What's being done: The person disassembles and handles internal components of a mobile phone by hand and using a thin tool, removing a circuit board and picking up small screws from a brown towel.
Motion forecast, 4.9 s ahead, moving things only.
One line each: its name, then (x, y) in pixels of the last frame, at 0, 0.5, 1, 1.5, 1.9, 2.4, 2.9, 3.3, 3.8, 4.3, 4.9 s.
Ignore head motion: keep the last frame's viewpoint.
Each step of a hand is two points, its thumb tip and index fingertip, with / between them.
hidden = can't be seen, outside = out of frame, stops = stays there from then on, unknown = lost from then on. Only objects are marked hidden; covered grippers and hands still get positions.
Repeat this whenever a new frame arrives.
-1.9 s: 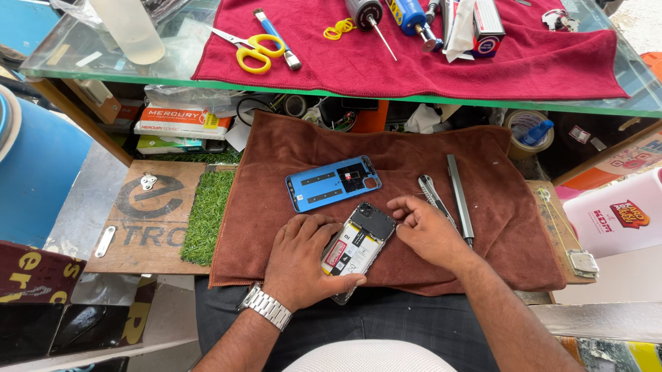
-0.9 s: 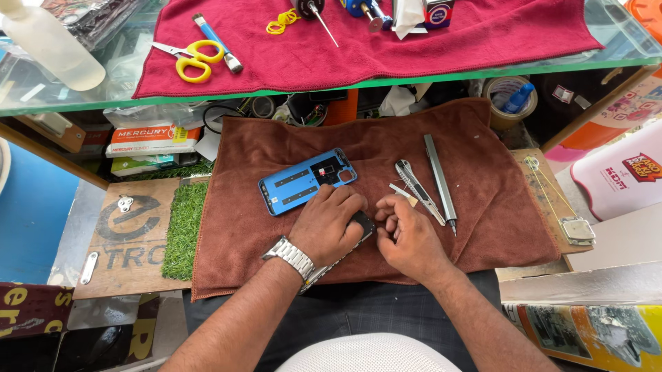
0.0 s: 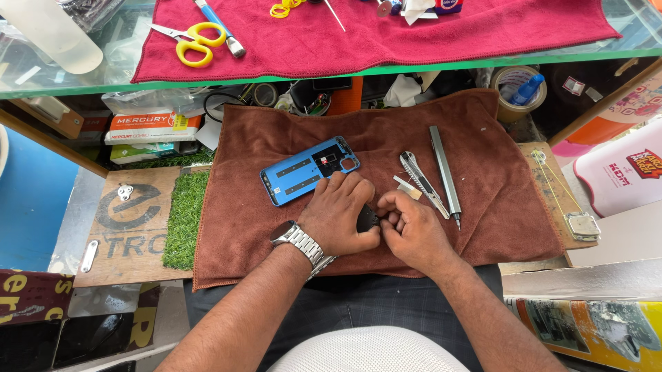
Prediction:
opened phone body with battery: (333, 256) (327, 258) (326, 250) (331, 248) (332, 250) (321, 239) (321, 239) (321, 239) (329, 233) (334, 225) (338, 225)
black plastic motherboard cover: (366, 218) (367, 215) (356, 219) (360, 219) (360, 220) (297, 163) (299, 180) (297, 178) stops
grey pen-shaped electric screwdriver: (445, 175) (445, 175) (445, 175) (449, 167) (437, 168) (433, 181) (431, 182) (429, 183) (465, 155) (456, 170) (456, 170)
left hand: (370, 231)/(365, 203) (375, 230)/(373, 198) (340, 232)/(368, 207) (342, 227)/(366, 204) (343, 229)/(364, 200) (295, 186)/(286, 145) (279, 185)/(306, 158) (300, 200)/(311, 168) (339, 266)/(319, 212) (337, 260)/(335, 194) (338, 259)/(337, 193)
right hand: (383, 224)/(379, 209) (382, 226)/(378, 213) (386, 220)/(381, 205) (448, 175)/(446, 178) (430, 181)/(423, 180) (427, 190)/(421, 181) (423, 192)/(417, 182) (423, 192)/(415, 180) (461, 177)/(471, 162) (392, 213)/(397, 200) (361, 228)/(362, 221)

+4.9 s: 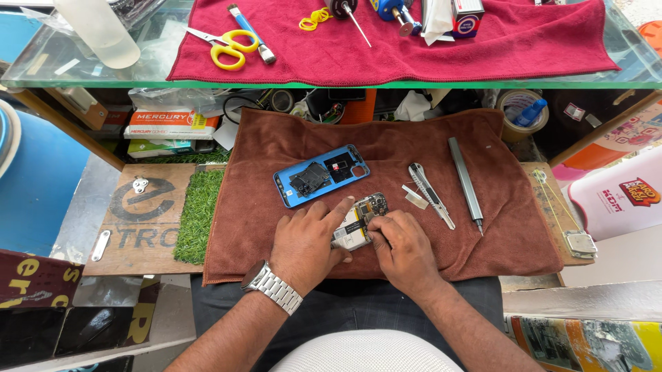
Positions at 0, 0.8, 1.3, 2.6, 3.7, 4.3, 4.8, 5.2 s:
opened phone body with battery: (348, 229) (346, 230) (343, 231) (337, 242) (353, 235) (351, 233) stops
white tissue scrap: (437, 21) (437, 21) (437, 21) (437, 21) (437, 21) (437, 21) (462, 14) outside
glue tube carton: (468, 17) (468, 17) (468, 17) (468, 17) (468, 17) (468, 17) outside outside
left hand: (347, 263)/(349, 197) (347, 264)/(347, 198) (346, 252)/(340, 198) (354, 223)/(354, 219) (352, 220)/(347, 215) (343, 231)/(341, 223) stops
right hand: (370, 233)/(372, 226) (373, 230)/(369, 226) (400, 213)/(399, 212) (398, 214)/(396, 213) (391, 218)/(391, 215) (436, 30)/(454, 2) (468, 19)/outside (480, 6)/(494, 5)

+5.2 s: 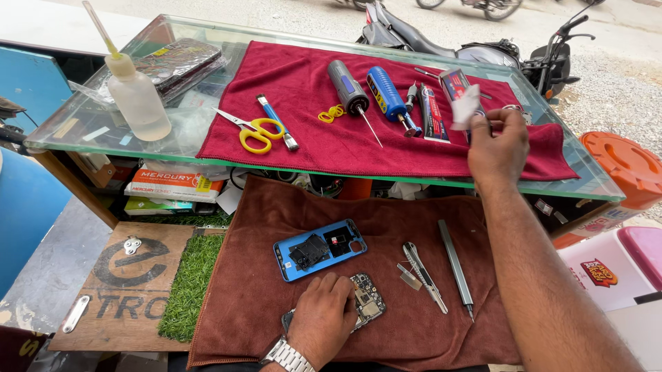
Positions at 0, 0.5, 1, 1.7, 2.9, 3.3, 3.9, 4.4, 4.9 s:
opened phone body with battery: (355, 308) (352, 308) (353, 307) (343, 305) (339, 302) (343, 302) (338, 302) (342, 307) (349, 306)
crimson towel: (378, 114) (378, 114) (378, 114) (378, 114) (378, 114) (375, 112) (387, 114) (377, 116) (397, 119)
brown towel: (367, 277) (367, 277) (367, 277) (348, 278) (381, 283) stops
right hand: (480, 120)/(491, 120) (459, 158)/(464, 153) (435, 200)/(460, 167) (462, 224)/(469, 214) (524, 195)/(553, 182) (548, 148)/(556, 150) (443, 127)/(456, 97) (535, 153)/(580, 122) (420, 237)/(432, 215)

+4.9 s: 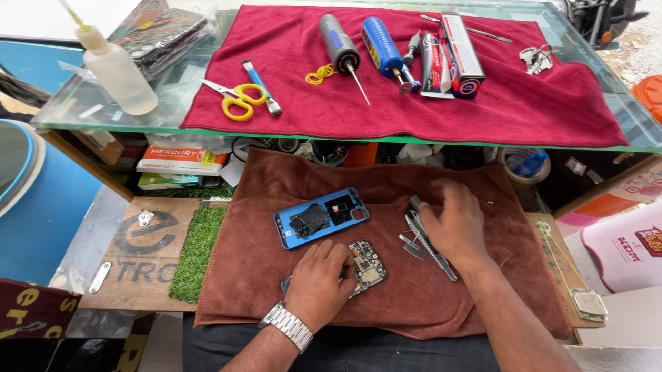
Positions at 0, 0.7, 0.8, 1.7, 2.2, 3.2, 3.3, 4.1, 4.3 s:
brown towel: (378, 248) (369, 254) (369, 255) (374, 234) (370, 234) (409, 238) (413, 243) (406, 237) (417, 239)
left hand: (349, 270)/(345, 263) (346, 269)/(341, 262) (347, 270)/(343, 264) (289, 198)/(303, 182) (257, 148)/(249, 145) (408, 201)/(407, 181) (430, 195)/(432, 177) (484, 173)/(480, 161) (461, 152)/(455, 145)
right hand: (425, 205)/(437, 181) (377, 243)/(355, 217) (378, 246)/(356, 220) (443, 187)/(454, 180) (473, 165)/(485, 151) (498, 183)/(527, 169) (496, 197)/(517, 174) (495, 193)/(503, 186) (495, 191)/(502, 186)

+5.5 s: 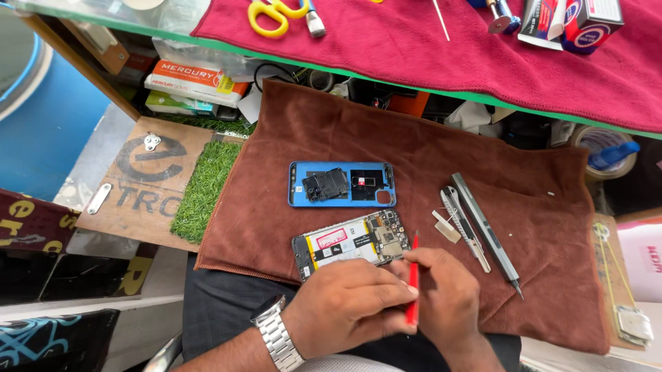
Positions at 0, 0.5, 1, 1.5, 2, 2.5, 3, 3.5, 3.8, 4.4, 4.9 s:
red tweezers: (414, 281) (436, 243) (426, 251) (420, 280) (408, 302) (407, 304) (396, 319) (431, 277) (436, 271) (432, 240) (425, 248)
left hand: (408, 333)/(413, 296) (335, 297)/(307, 237) (343, 293)/(354, 252) (341, 293)/(326, 252) (332, 294)/(351, 254) (329, 293)/(351, 251) (331, 295)/(345, 250) (337, 304)/(327, 223) (339, 301)/(320, 230) (339, 302)/(325, 256) (336, 305)/(297, 297)
right hand: (402, 269)/(416, 249) (428, 232)/(418, 224) (412, 242)/(404, 227) (390, 276)/(385, 268) (384, 291)/(378, 278) (380, 293)/(378, 279) (371, 301)/(371, 285) (404, 265)/(401, 256) (411, 261)/(410, 251) (410, 239)/(408, 229) (394, 247)/(394, 239)

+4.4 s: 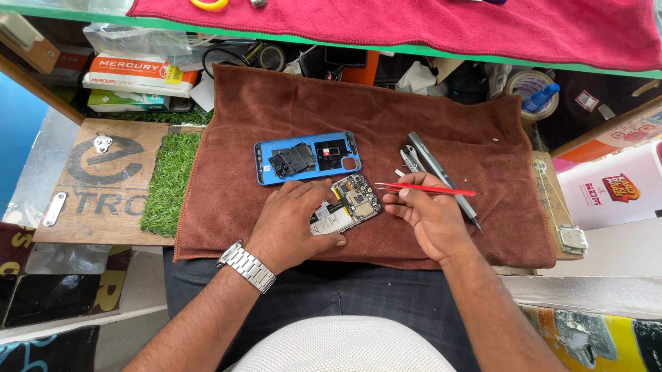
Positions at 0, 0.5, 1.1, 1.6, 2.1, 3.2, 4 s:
opened phone body with battery: (332, 213) (331, 211) (331, 211) (334, 208) (337, 209) (313, 221) (316, 212)
phone circuit board: (359, 197) (359, 197) (359, 197) (358, 198) (360, 198) (203, 197) (213, 160)
red tweezers: (426, 189) (419, 197) (417, 196) (417, 197) (419, 198) (354, 219) (351, 196)
left hand: (344, 245)/(331, 203) (342, 247)/(306, 239) (342, 249)/(309, 237) (360, 228)/(333, 181) (366, 226)/(342, 175) (146, 185)/(244, 188) (157, 155)/(239, 143)
right hand: (407, 189)/(404, 181) (392, 198)/(391, 192) (392, 199)/(390, 191) (393, 198)/(392, 191) (393, 200)/(393, 191) (334, 256)/(329, 200) (335, 241)/(329, 187)

